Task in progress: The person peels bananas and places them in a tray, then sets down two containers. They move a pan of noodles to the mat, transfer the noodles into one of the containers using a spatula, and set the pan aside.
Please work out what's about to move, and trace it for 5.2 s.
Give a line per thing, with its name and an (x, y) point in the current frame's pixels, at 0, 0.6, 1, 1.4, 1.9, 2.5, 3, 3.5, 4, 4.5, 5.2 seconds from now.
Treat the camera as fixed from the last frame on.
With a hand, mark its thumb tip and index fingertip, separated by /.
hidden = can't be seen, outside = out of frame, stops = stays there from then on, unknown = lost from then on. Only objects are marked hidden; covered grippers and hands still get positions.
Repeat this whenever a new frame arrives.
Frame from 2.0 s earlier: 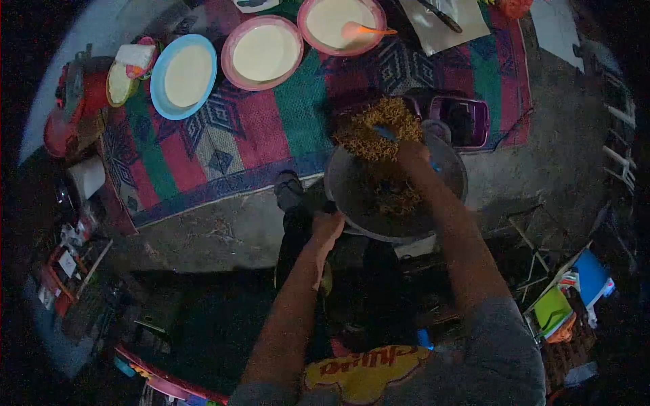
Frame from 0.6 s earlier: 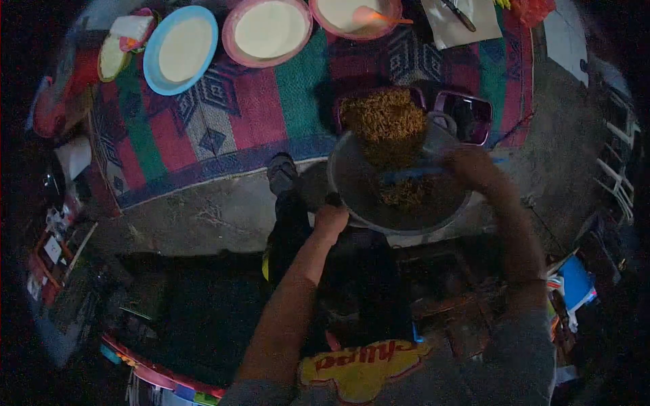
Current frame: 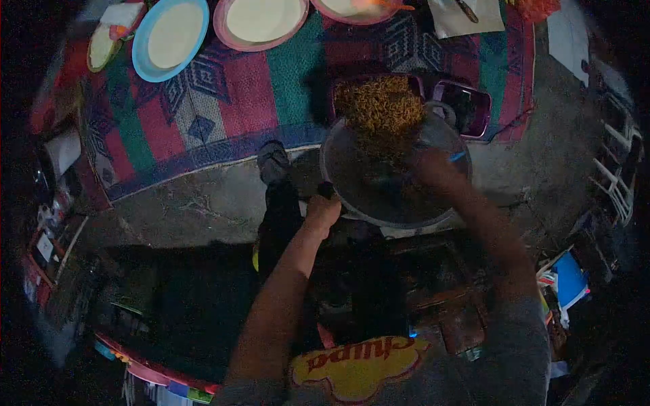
metal wok: (396, 170) (393, 170) (393, 170) (393, 169) (393, 172) (400, 173) (396, 173) (398, 172) (398, 173) (395, 178) (380, 194)
blue spatula: (427, 165) (449, 186) (431, 160) (424, 140) (411, 181) (426, 142) (402, 127) (419, 128) (420, 127) (404, 135) (402, 130)
dark cloth: (326, 190) (326, 191) (325, 191) (325, 190) (326, 190) (330, 198) (327, 197) (328, 197) (327, 197) (332, 206) (324, 233)
left hand: (341, 194)/(325, 196) (338, 193)/(324, 197) (335, 193)/(323, 201) (336, 193)/(321, 195) (336, 193)/(320, 200) (341, 198)/(330, 204) (340, 199)/(331, 209) (338, 198)/(327, 206) (338, 199)/(327, 207) (341, 207)/(330, 212) (337, 238)/(325, 232)
right hand: (419, 166)/(420, 162) (454, 174)/(453, 171) (451, 157)/(453, 155) (440, 148)/(443, 146) (422, 176)/(424, 169) (390, 149)/(390, 139) (407, 125)/(403, 119) (426, 140)/(431, 136) (426, 134)/(430, 132) (418, 145)/(409, 138) (414, 128)/(415, 124)

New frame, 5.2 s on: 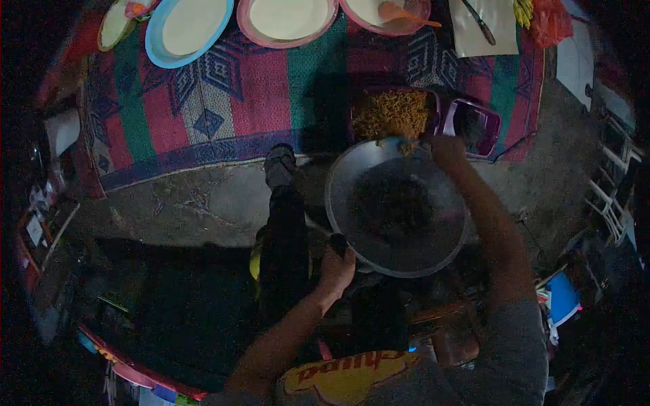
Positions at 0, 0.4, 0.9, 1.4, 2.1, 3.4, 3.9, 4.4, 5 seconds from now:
metal wok: (397, 207) (398, 208) (399, 209) (399, 208) (392, 214) (427, 220) (450, 212) (449, 210) (445, 204)
blue spatula: (418, 144) (441, 158) (449, 150) (436, 157) (438, 170) (476, 208) (456, 214) (461, 190) (461, 190)
dark cloth: (338, 244) (338, 246) (335, 249) (337, 248) (328, 263) (376, 263) (431, 221) (423, 217) (393, 223)
left hand: (352, 250)/(337, 242) (350, 249)/(328, 245) (344, 254)/(326, 251) (347, 250)/(326, 246) (340, 265)/(317, 258) (387, 267)/(362, 249) (430, 228)/(428, 211) (426, 222)/(417, 207) (400, 226)/(384, 215)
right hand: (431, 144)/(431, 139) (444, 169)/(445, 164) (461, 150)/(459, 146) (447, 175)/(448, 168) (442, 184)/(438, 173) (451, 228)/(456, 220) (440, 226)/(443, 221) (442, 217)/(447, 216) (428, 97)/(435, 92)

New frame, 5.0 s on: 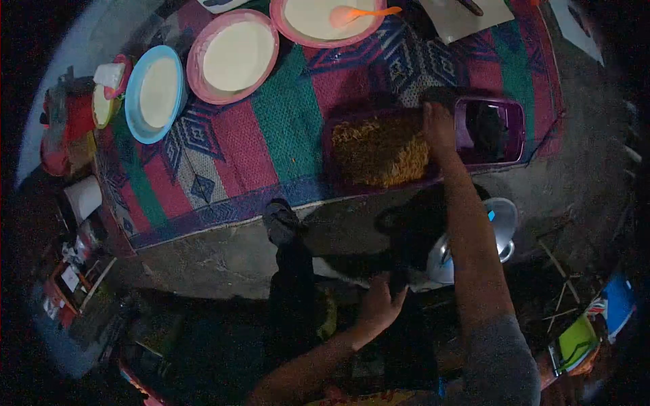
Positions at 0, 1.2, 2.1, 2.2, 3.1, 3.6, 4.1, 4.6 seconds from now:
dark cloth: (397, 281) (415, 272) (412, 273) (413, 273) (410, 278) (417, 285) stops
left hand: (405, 286)/(386, 272) (417, 284)/(406, 260) (414, 287)/(403, 267) (413, 285)/(404, 265) (414, 289)/(404, 263) (412, 299)/(403, 275) (412, 293)/(400, 268) (413, 293)/(402, 269)
right hand: (423, 106)/(432, 98) (398, 92)/(403, 87) (376, 93)/(379, 91) (382, 102)/(383, 101) (388, 100)/(390, 100) (382, 88)/(379, 77) (377, 92)/(373, 79) (363, 89)/(364, 88)

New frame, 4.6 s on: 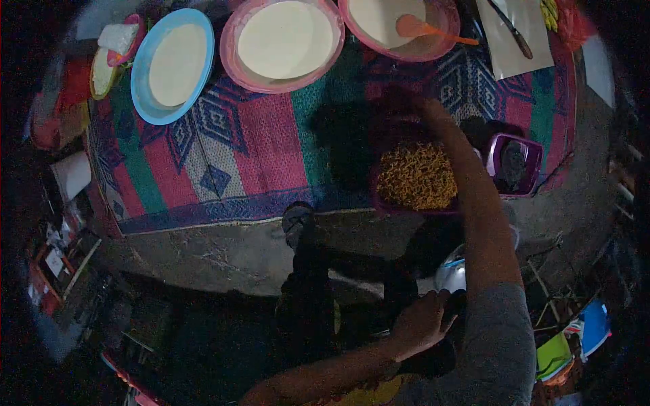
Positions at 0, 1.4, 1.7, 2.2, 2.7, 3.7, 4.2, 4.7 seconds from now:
dark cloth: (455, 304) (451, 309) hidden hidden hidden (413, 118) (451, 114) (347, 148)
left hand: (452, 314)/(444, 293) (451, 317)/(445, 298) (451, 329)/(448, 306) (432, 343)/(432, 324) (422, 335)/(422, 317) (428, 133)/(414, 107) (442, 119)/(457, 117) (352, 160)/(339, 150)
right hand: (414, 106)/(412, 104) (418, 110)/(419, 105) (437, 157)/(433, 150) (328, 166)/(331, 162) (420, 204)/(422, 185) (446, 178)/(448, 163) (450, 211)/(451, 201) (459, 209)/(473, 200)

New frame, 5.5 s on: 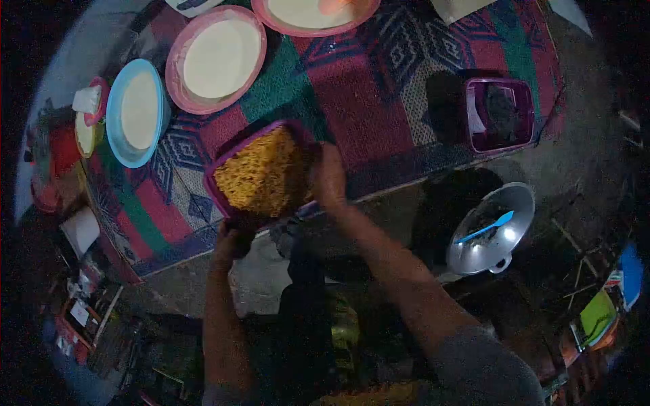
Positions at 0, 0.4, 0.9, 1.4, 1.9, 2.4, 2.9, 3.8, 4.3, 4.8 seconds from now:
dark cloth: (240, 238) (295, 254) (364, 81) (405, 102) (379, 128) (406, 126) (354, 156) (368, 180) (394, 203) (406, 257)
left hand: (239, 228)/(239, 221) (274, 254)/(280, 241) (392, 294)/(388, 279) (399, 296)/(401, 280) (412, 295)/(410, 280) (366, 244)/(366, 233) (307, 198)/(318, 194) (304, 203)/(313, 200) (314, 207)/(323, 207) (398, 235)/(384, 233)
right hand: (323, 160)/(324, 142) (290, 280)/(288, 238) (369, 107)/(363, 83) (400, 116)/(400, 102) (381, 148)/(377, 131) (409, 147)/(407, 131) (369, 172)/(363, 157) (374, 192)/(370, 178) (410, 198)/(408, 190) (420, 274)/(427, 241)

